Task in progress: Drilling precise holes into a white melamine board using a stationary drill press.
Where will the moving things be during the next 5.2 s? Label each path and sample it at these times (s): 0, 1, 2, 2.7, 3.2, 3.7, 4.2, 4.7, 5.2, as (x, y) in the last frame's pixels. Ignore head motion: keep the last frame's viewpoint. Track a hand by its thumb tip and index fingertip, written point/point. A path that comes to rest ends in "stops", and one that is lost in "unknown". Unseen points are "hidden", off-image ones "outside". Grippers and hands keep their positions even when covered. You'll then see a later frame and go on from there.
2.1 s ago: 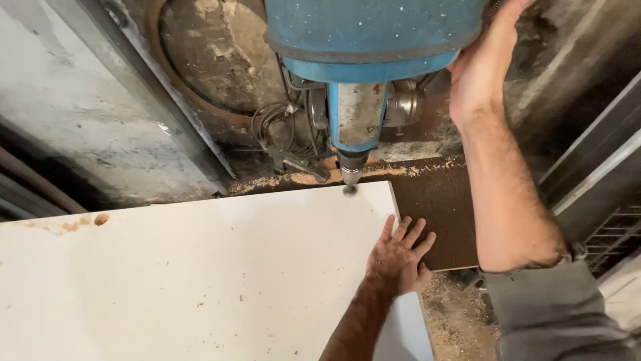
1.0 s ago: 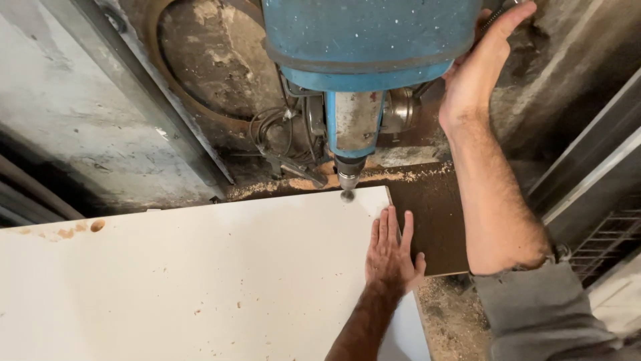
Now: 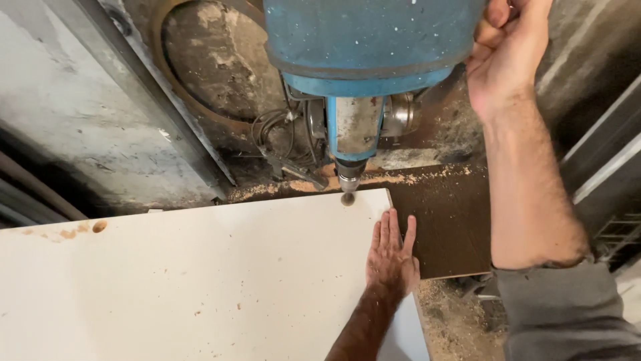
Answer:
metal drill press feed lever: (463, 68) (458, 66) (456, 72) (453, 77) (452, 78) (452, 83) (453, 88) stops
right hand: outside/(512, 19) outside/(508, 38) (537, 6)/(503, 53) (532, 19)/(502, 62) (528, 24)/(500, 62) (527, 33)/(501, 71) (533, 40)/(502, 77) (544, 41)/(503, 82) (540, 48)/(503, 91)

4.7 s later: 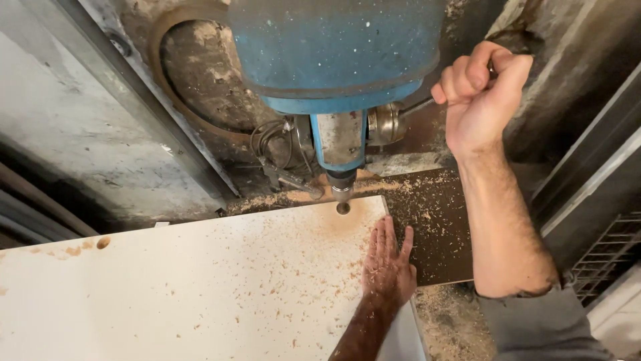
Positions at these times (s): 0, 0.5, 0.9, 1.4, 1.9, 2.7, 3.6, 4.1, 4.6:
metal drill press feed lever: (437, 97) (436, 101) (436, 104) (435, 109) (435, 117) (435, 121) (437, 127) stops
right hand: (521, 49)/(484, 90) (517, 56)/(485, 99) (517, 63)/(486, 104) (508, 79)/(484, 117) (507, 85)/(482, 124) (509, 103)/(484, 139) (511, 116)/(483, 151) (509, 122)/(482, 155) (511, 125)/(484, 157)

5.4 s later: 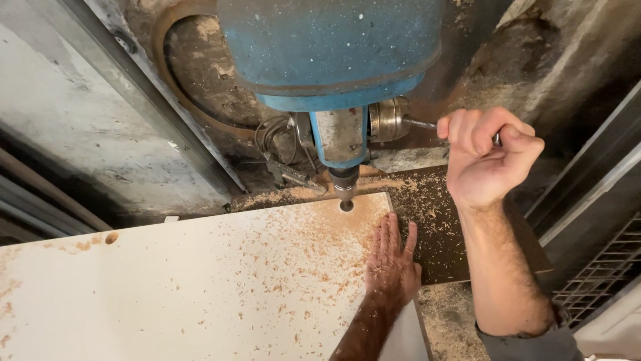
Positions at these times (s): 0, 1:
right hand: (512, 128)/(484, 157) (420, 326)/(420, 323)

